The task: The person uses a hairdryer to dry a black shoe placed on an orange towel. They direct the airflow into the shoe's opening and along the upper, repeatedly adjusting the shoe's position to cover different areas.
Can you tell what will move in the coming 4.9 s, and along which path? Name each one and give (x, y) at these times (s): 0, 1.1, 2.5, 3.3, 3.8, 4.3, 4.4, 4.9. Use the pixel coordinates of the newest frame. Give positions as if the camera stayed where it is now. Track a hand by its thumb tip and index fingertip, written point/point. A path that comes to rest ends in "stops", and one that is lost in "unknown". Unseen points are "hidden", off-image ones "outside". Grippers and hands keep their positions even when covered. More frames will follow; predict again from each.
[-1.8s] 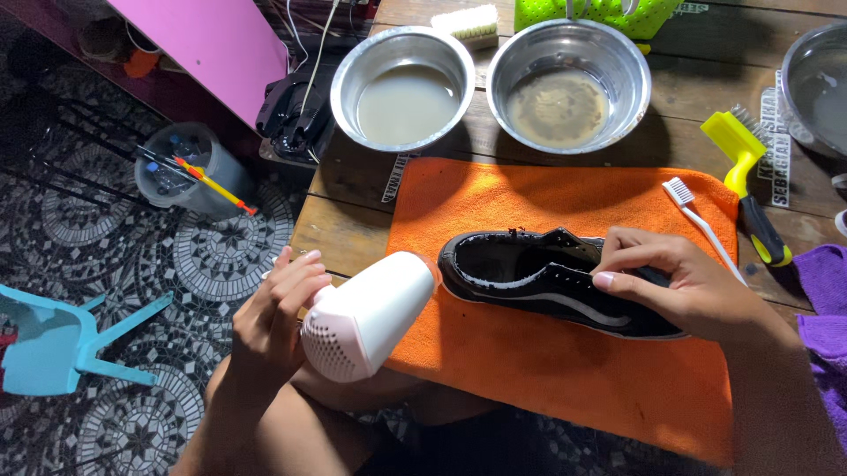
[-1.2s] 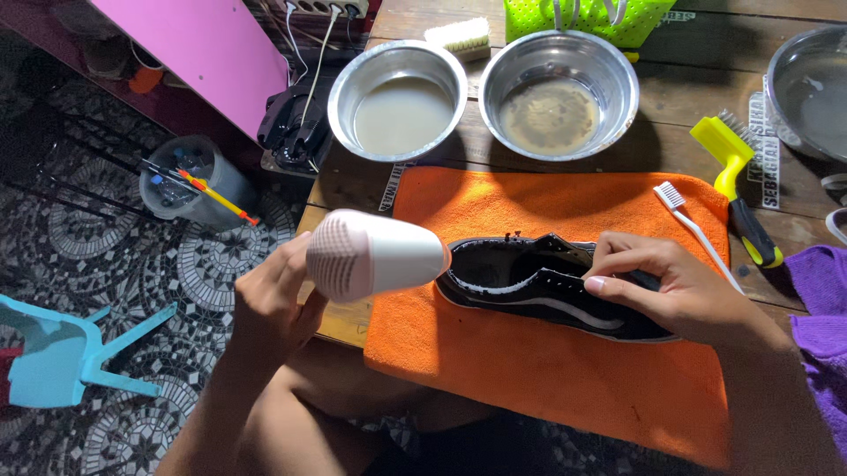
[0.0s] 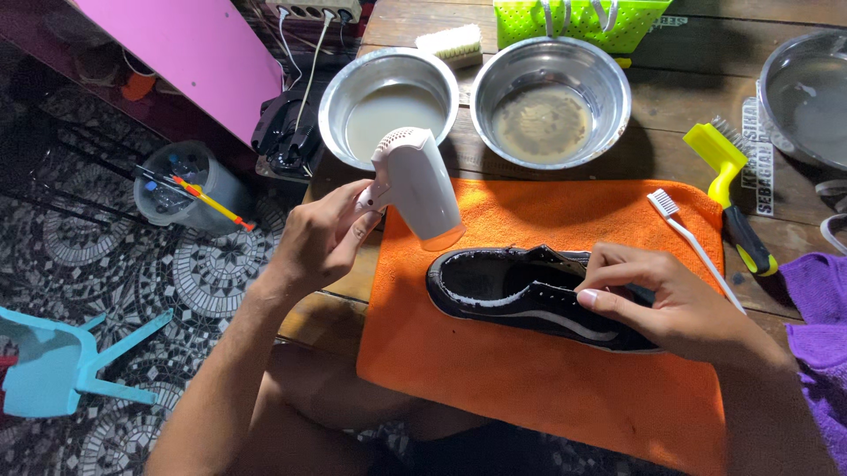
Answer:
pale pink hairdryer: (414, 184) (389, 105) (595, 175) (684, 205) (591, 203) (530, 198) (537, 202) (541, 191)
black sneaker: (548, 297) (540, 291) (557, 301) (564, 321) (567, 302) (559, 286) (562, 286) (556, 290)
left hand: (371, 216)/(375, 186) (345, 140)/(337, 95) (527, 188)/(542, 150) (602, 216)/(617, 184) (524, 221)/(539, 186) (464, 228)/(480, 184) (472, 233)/(486, 190) (476, 224)/(488, 179)
right hand: (580, 299)/(588, 322) (567, 295)/(553, 228) (557, 365)/(541, 315) (550, 372)/(544, 326) (560, 374)/(548, 310) (581, 352)/(550, 303) (594, 338)/(564, 308) (582, 292)/(594, 272)

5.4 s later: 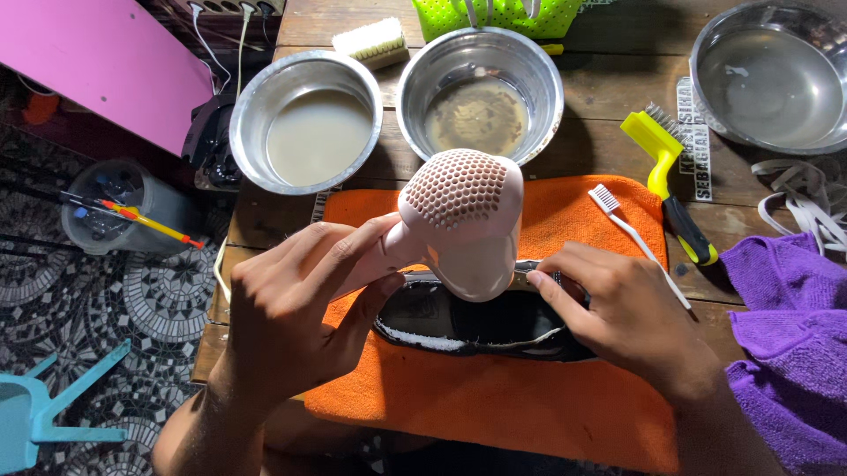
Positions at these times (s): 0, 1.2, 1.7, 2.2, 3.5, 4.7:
pale pink hairdryer: (457, 225) (465, 262) (465, 293) (482, 332) (499, 346) (417, 351)
black sneaker: (500, 315) (503, 322) (517, 320) (523, 311) (526, 315) (509, 313)
left hand: (393, 274)/(392, 220) (393, 304)/(402, 257) (395, 321)/(407, 284) (410, 329)/(425, 303) (444, 345)/(449, 316) (366, 356)/(369, 327)
right hand: (535, 283)/(545, 286) (506, 262)/(487, 262) (514, 284)/(514, 278) (518, 269)/(511, 282) (517, 267)/(511, 283) (496, 272)/(494, 272)

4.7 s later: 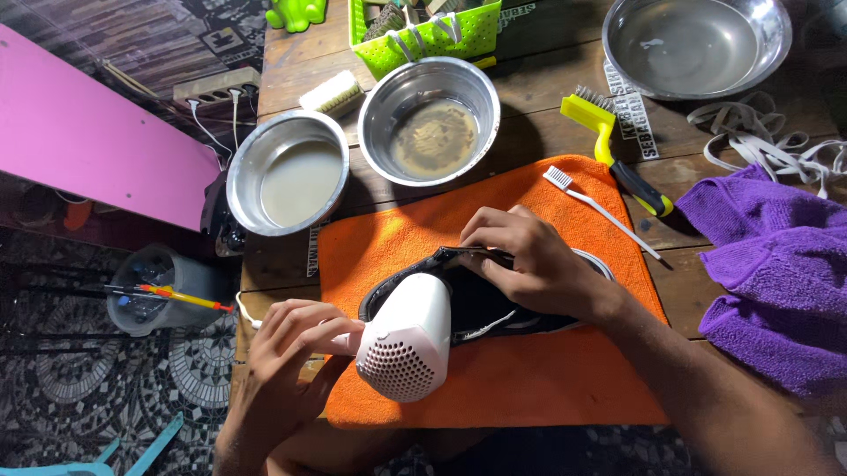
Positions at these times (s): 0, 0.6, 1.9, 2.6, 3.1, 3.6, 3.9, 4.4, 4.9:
pale pink hairdryer: (402, 340) (410, 328) (423, 331) (435, 325) (441, 325) (450, 323) (453, 328) (455, 333) (459, 327)
black sneaker: (483, 294) (483, 293) (489, 299) (495, 296) (497, 297) (501, 296) stops
left hand: (358, 352)/(355, 326) (369, 336)/(363, 308) (377, 332)/(374, 311) (389, 330)/(389, 302) (396, 331)/(394, 304) (401, 328)/(401, 300) (403, 333)/(405, 308) (403, 332)/(406, 310) (405, 328)/(411, 305)
right hand: (464, 259)/(463, 260) (462, 261)/(462, 262) (481, 268)/(461, 265) (488, 260)/(455, 264) (492, 260)/(449, 261) (494, 255)/(449, 260) (492, 264)/(451, 262) (493, 268)/(451, 262) (500, 256)/(452, 258)

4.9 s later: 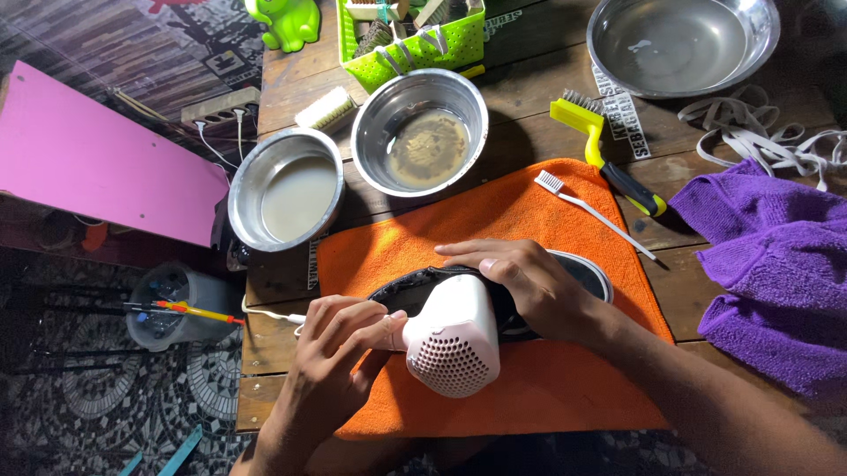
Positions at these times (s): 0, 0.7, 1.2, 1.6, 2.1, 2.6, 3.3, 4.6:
pale pink hairdryer: (450, 336) (451, 333) (459, 334) (462, 333) (461, 333) (462, 334) (460, 336) (381, 363)
black sneaker: (496, 303) (496, 299) (499, 297) (500, 298) (501, 300) (502, 299) (499, 299) (466, 316)
left hand: (398, 339)/(401, 316) (401, 336)/(400, 314) (405, 337)/(408, 314) (407, 335)/(409, 315) (406, 335)/(409, 315) (409, 338)/(410, 315) (402, 338)/(406, 318) (330, 375)/(334, 348)
right hand: (487, 265)/(443, 268) (476, 263)/(433, 259) (474, 261)/(435, 259) (474, 259)/(440, 266) (477, 261)/(441, 266) (476, 260)/(441, 264) (472, 262)/(440, 271) (430, 290)/(414, 274)

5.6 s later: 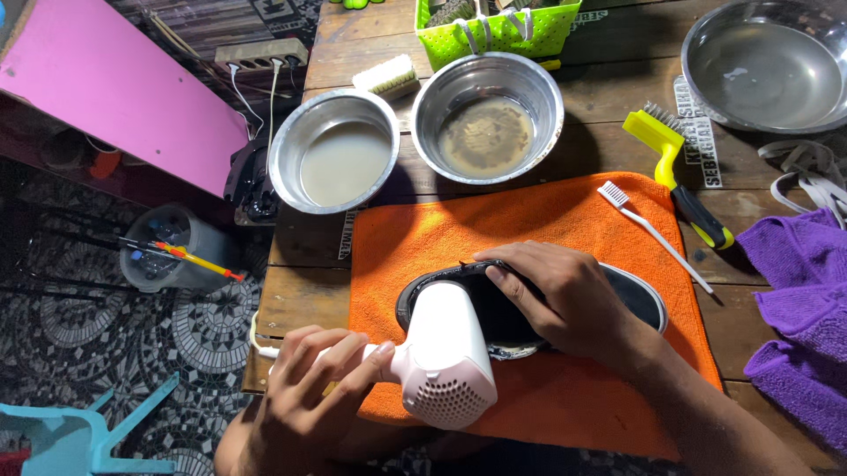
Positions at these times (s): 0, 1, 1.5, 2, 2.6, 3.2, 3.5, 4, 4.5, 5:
pale pink hairdryer: (442, 357) (422, 337) (430, 319) (466, 303) (495, 294) (522, 287) (529, 288) (524, 281) (513, 264) (521, 271)
black sneaker: (527, 311) (527, 308) (535, 306) (547, 306) (546, 311) stops
left hand: (394, 405)/(386, 346) (367, 349)/(370, 319) (385, 339)/(377, 301) (417, 321)/(411, 284) (438, 310)/(432, 274) (463, 304)/(461, 270) (472, 307)/(468, 272) (466, 301)/(462, 265) (459, 293)/(449, 256) (467, 300)/(460, 266)
right hand: (495, 277)/(477, 258) (515, 330)/(507, 300) (578, 304)/(583, 306) (598, 297)/(600, 285) (591, 283)/(577, 266) (590, 277)/(572, 240) (593, 279)/(576, 253) (585, 274)/(577, 254) (584, 281)/(573, 255) (584, 282)/(574, 259)

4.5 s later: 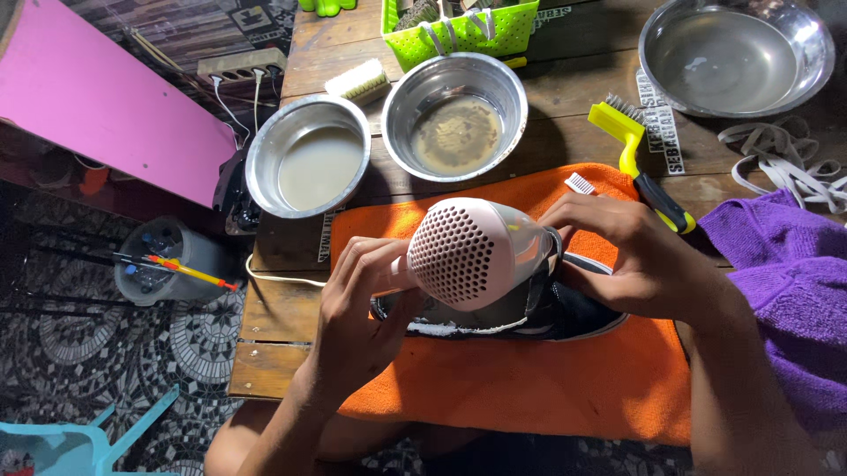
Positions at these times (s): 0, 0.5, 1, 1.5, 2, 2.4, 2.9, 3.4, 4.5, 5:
pale pink hairdryer: (471, 255) (480, 262) (480, 273) (484, 276) (493, 280) (484, 267) (505, 271) (507, 283) (491, 289) (475, 283)
left hand: (420, 285)/(410, 250) (430, 292)/(422, 260) (433, 300)/(424, 270) (436, 303)/(430, 272) (440, 302)/(435, 271) (430, 304)/(420, 264) (447, 301)/(440, 265) (452, 305)/(446, 267) (436, 307)/(428, 273) (422, 305)/(415, 272)
right hand: (545, 269)/(533, 244) (546, 270)/(535, 248) (549, 271)/(533, 247) (567, 272)/(537, 253) (573, 269)/(569, 249) (560, 264)/(557, 243) (556, 271)/(545, 242) (563, 279)/(543, 244) (561, 280)/(539, 253) (536, 288)/(514, 256)

